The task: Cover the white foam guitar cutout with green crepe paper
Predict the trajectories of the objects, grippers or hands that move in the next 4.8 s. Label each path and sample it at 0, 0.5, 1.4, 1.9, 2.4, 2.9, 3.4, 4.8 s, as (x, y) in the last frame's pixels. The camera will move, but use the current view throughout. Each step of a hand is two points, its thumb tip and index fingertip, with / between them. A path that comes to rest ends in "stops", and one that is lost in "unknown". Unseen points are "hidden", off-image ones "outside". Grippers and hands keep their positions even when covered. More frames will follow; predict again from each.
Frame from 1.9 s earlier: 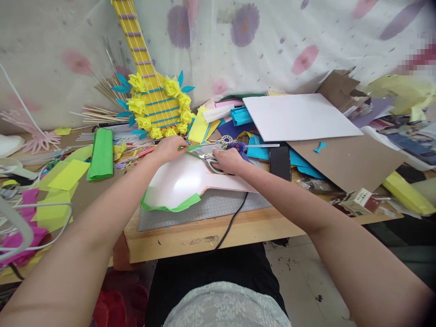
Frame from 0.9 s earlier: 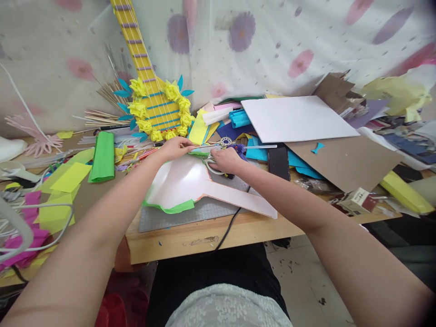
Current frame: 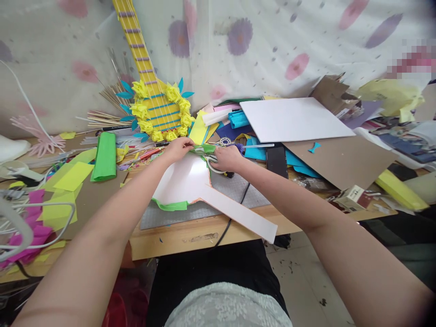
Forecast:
green crepe paper strip: (204, 149) (204, 150) (205, 150) (203, 145) (200, 127) (210, 144) (212, 145) (209, 139)

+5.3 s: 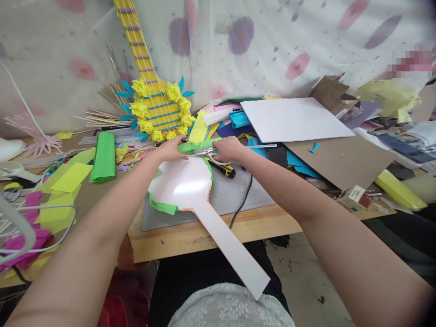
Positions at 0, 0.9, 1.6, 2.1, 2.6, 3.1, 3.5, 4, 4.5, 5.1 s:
white-handled scissors: (208, 152) (202, 150) (196, 146) (200, 147) (196, 146) (196, 147) (191, 145) (191, 145) (203, 147) (207, 149)
green crepe paper strip: (197, 145) (184, 145) (184, 143) (184, 142) (184, 143) (181, 141) (181, 139) (175, 135) (109, 138) (112, 148)
left hand: (188, 157)/(187, 138) (180, 146)/(182, 140) (181, 146)/(182, 139) (182, 144)/(181, 137) (184, 143)/(181, 137) (180, 140)/(177, 134) (180, 140)/(178, 134) (172, 136)/(169, 130) (137, 153)/(124, 143) (196, 160)/(197, 149)
right hand: (213, 157)/(216, 149) (207, 155)/(210, 148) (201, 151)/(202, 143) (205, 150)/(206, 142) (200, 150)/(199, 142) (201, 150)/(201, 142) (195, 148)/(192, 140) (196, 149)/(195, 142) (203, 149)/(209, 149) (209, 157)/(213, 155)

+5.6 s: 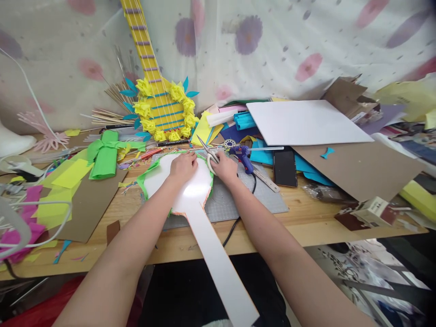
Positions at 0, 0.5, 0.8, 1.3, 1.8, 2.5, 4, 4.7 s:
white foam guitar cutout with green edging: (187, 193) (186, 193) (187, 193) (187, 193) (183, 190) (178, 186) stops
white-handled scissors: (209, 153) (210, 154) (207, 154) (208, 152) (206, 160) (210, 154) (210, 153) (216, 162)
left hand: (194, 161)/(197, 157) (195, 162)/(200, 157) (195, 162)/(198, 161) (186, 157)/(190, 147) unknown
right hand: (210, 160)/(215, 158) (209, 161)/(216, 158) (209, 162)/(215, 158) (208, 161)/(214, 158) (205, 163)/(209, 164) (211, 160)/(216, 158) (212, 159)/(217, 153) (222, 171)/(226, 161)

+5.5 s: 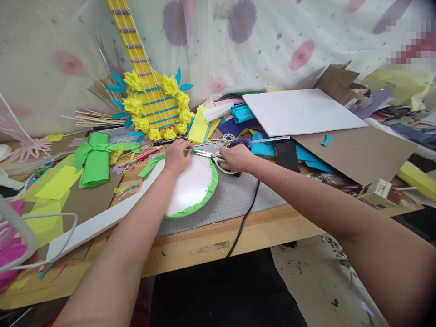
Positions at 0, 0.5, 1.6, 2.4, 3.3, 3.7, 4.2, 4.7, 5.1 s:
white-handled scissors: (213, 156) (209, 150) (206, 148) (206, 146) (201, 147) (200, 146) (210, 149) (212, 156) (213, 154)
left hand: (189, 150)/(193, 149) (187, 149)/(191, 148) (185, 145)/(186, 142) (181, 149)/(180, 141) (181, 143)/(179, 138) (180, 142)/(178, 137) (199, 138)/(199, 134) (193, 150)/(192, 148) (194, 146)/(192, 147)
right hand: (220, 164)/(223, 154) (216, 156)/(217, 145) (214, 153)/(214, 143) (211, 152)/(212, 143) (206, 151)/(207, 144) (205, 151)/(205, 142) (212, 154)/(212, 145) (214, 158)/(216, 150) (212, 156)/(213, 146)

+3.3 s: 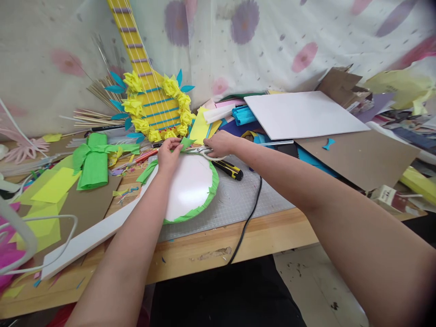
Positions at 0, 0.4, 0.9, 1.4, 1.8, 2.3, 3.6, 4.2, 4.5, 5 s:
white foam guitar cutout with green edging: (177, 190) (177, 189) (182, 193) (180, 192) (179, 192) (181, 192) (182, 193) (179, 193) (178, 193) (179, 198)
white-handled scissors: (202, 150) (201, 149) (212, 152) (214, 159) (214, 157) (214, 156) (206, 152) (205, 153) (204, 153) (210, 161)
left hand: (182, 146)/(180, 141) (181, 144)/(179, 140) (201, 141)/(200, 137) (194, 153)/(193, 151) (195, 149)/(193, 150) (198, 149)/(194, 149) (197, 145)/(195, 146) (185, 156)/(185, 154) (184, 159)/(183, 158) (187, 157)/(188, 158)
right hand: (207, 155)/(209, 147) (207, 154)/(207, 145) (213, 157)/(214, 148) (215, 161)/(218, 153) (214, 160)/(215, 149) (218, 159)/(220, 150) (211, 155)/(213, 148) (210, 158)/(211, 150) (209, 158)/(209, 150) (213, 165)/(215, 157)

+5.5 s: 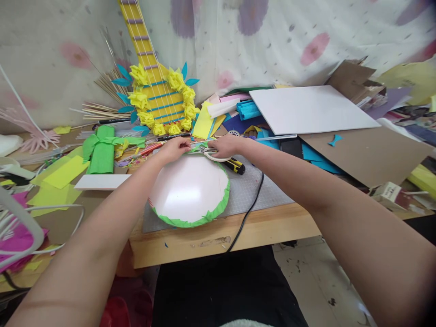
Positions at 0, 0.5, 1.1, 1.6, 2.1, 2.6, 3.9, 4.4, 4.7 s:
left hand: (190, 149)/(189, 150) (191, 148)/(187, 148) (183, 152)/(179, 150) (185, 151)/(182, 150) (184, 150)/(182, 150) (196, 149)/(194, 148) (187, 147)/(185, 147) stops
right hand: (209, 157)/(211, 150) (207, 156)/(209, 150) (207, 157)/(209, 152) (208, 157)/(210, 153) (210, 157)/(212, 153) (214, 156)/(215, 148) (211, 156)/(212, 148) (206, 156)/(205, 146) (204, 156)/(201, 144)

